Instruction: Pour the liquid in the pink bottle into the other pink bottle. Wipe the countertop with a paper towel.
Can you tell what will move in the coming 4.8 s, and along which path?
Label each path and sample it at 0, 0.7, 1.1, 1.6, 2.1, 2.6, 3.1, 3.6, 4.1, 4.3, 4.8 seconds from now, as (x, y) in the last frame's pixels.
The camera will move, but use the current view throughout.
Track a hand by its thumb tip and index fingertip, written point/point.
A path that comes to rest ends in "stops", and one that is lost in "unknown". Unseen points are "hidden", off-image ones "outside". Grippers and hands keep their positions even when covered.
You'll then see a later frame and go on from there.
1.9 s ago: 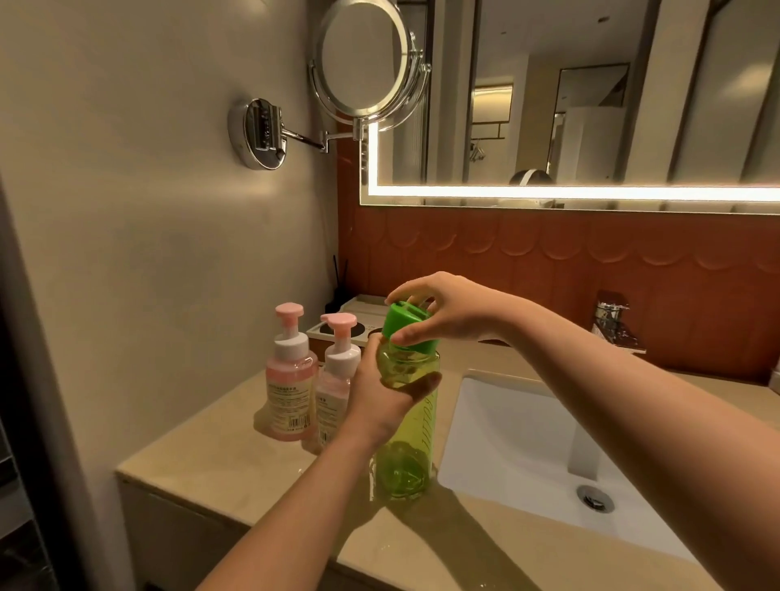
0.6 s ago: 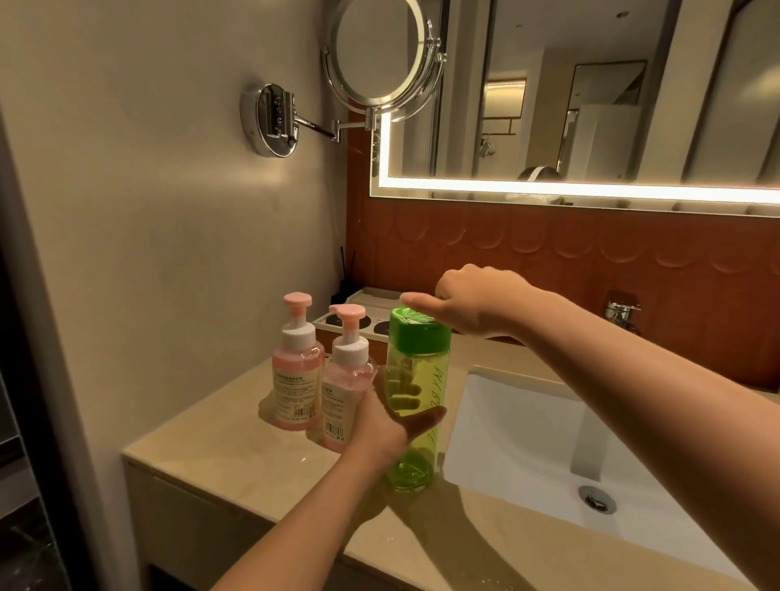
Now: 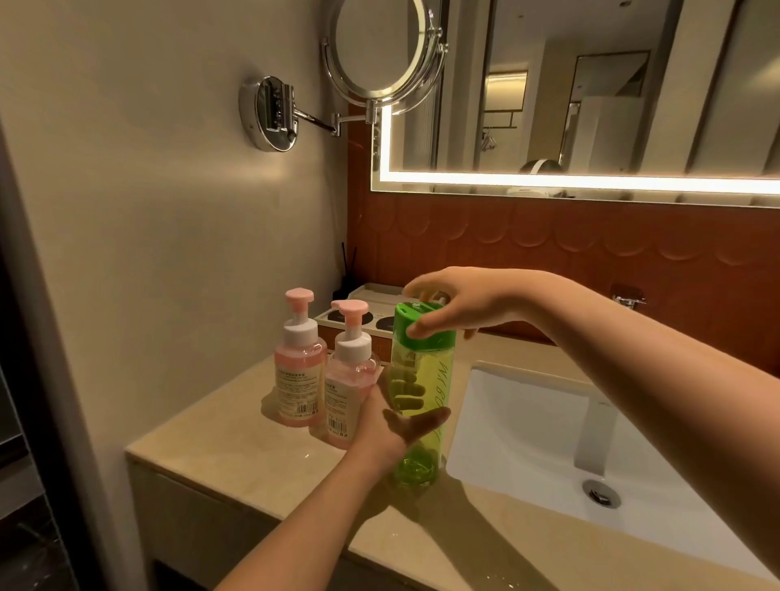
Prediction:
translucent green water bottle: (420, 409) (418, 414) (418, 413) (420, 413) (425, 376) (415, 349) stops
green bottle cap: (422, 325) (414, 325) (419, 324) (416, 321) (429, 305) (419, 289) stops
left hand: (450, 408)/(417, 374) (453, 364)/(417, 330) (455, 364)/(418, 331) (458, 373)/(418, 339) (449, 351)/(410, 319) (432, 332)/(403, 316) (444, 341)/(392, 320) (543, 431)/(524, 431) outside outside outside
right hand: (403, 326)/(403, 303) (383, 333)/(417, 319) (390, 330)/(400, 308) (381, 321)/(415, 313) (438, 352)/(445, 290) (415, 379)/(427, 337) (445, 390)/(452, 380) (570, 472)/(560, 456) outside outside outside

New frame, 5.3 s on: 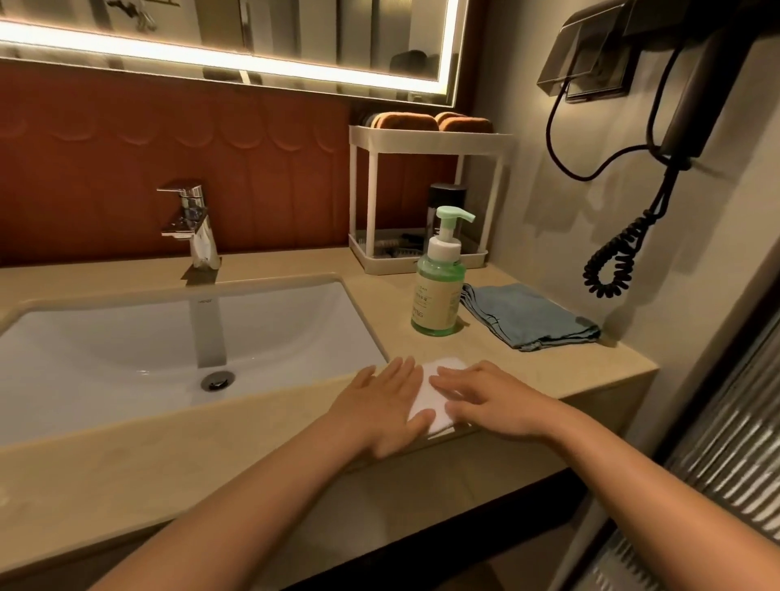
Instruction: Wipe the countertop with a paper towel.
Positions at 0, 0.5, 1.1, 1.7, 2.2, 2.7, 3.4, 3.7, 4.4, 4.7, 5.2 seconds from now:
white paper towel: (435, 392) (408, 395) (422, 343) (411, 320) (409, 320) (385, 403) outside outside outside outside outside
green pump soap bottle: (439, 283) (439, 283) (438, 280) (429, 265) (426, 261) (421, 267) (421, 267) (421, 267) hidden hidden hidden
left hand: (433, 407)/(424, 360) (409, 418)/(406, 373) (423, 357)/(416, 327) (410, 329)/(402, 307) (407, 328)/(400, 307) (387, 410)/(378, 370) outside outside outside outside outside
right hand: (442, 401)/(423, 369) (417, 412)/(416, 373) (428, 358)/(429, 333) (413, 334)/(419, 315) (414, 331)/(414, 315) (402, 414)/(392, 378) outside outside outside outside outside

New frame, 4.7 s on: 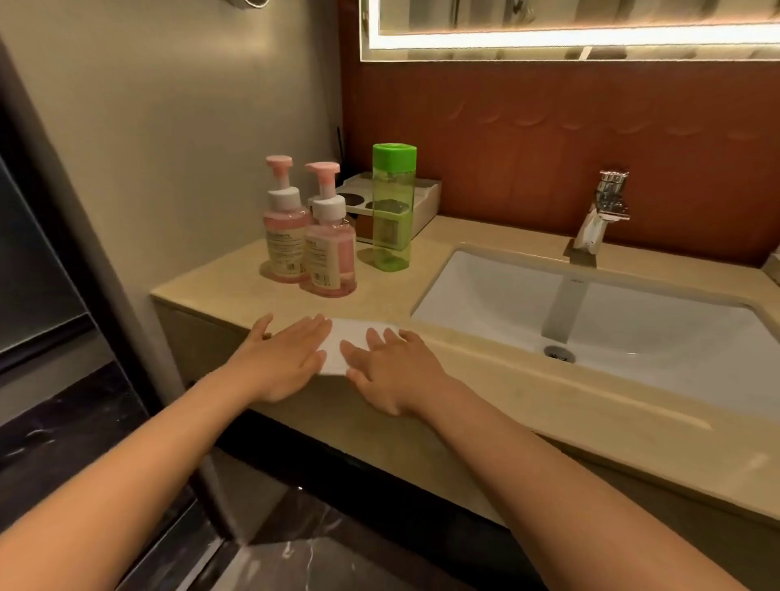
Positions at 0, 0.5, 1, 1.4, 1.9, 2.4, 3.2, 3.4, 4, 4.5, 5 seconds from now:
white paper towel: (340, 345) (277, 306) (273, 281) (281, 268) (276, 288) (348, 322) (356, 273) (355, 269) (341, 303) (428, 357) (703, 433)
pink pump bottle: (285, 232) (285, 232) (287, 225) (296, 217) stops
pink pump bottle: (329, 242) (329, 242) (329, 242) (329, 242) (329, 242) (329, 242) (341, 218) stops
left hand: (321, 347)/(330, 316) (261, 312)/(268, 291) (261, 286)/(263, 270) (270, 273)/(272, 259) (263, 294)/(268, 275) (337, 330)/(338, 305) (355, 276)/(352, 266) (350, 273)/(349, 263) (328, 307)/(334, 291) (413, 367)/(420, 338) (686, 432)/(691, 403)
right hand: (346, 365)/(340, 336) (273, 330)/(278, 307) (270, 301)/(277, 280) (275, 291)/(282, 270) (272, 302)/(281, 288) (344, 344)/(347, 322) (355, 283)/(359, 282) (353, 279)/(357, 277) (347, 314)/(346, 306) (443, 373)/(426, 347) (726, 450)/(697, 409)

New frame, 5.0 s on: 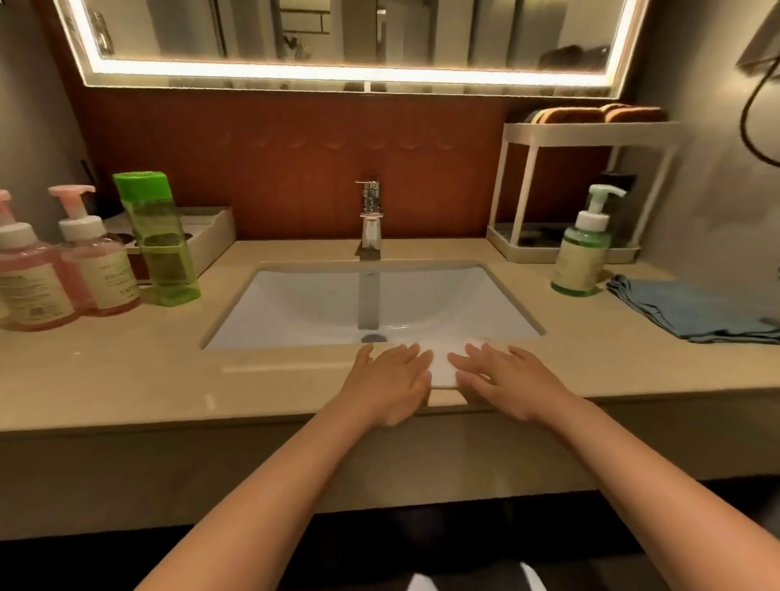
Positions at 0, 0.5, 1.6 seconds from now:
white paper towel: (442, 363) (602, 378) outside
left hand: (429, 366)/(435, 344) (585, 404)/(588, 363) outside
right hand: (454, 369)/(439, 347) (637, 400)/(606, 362) outside

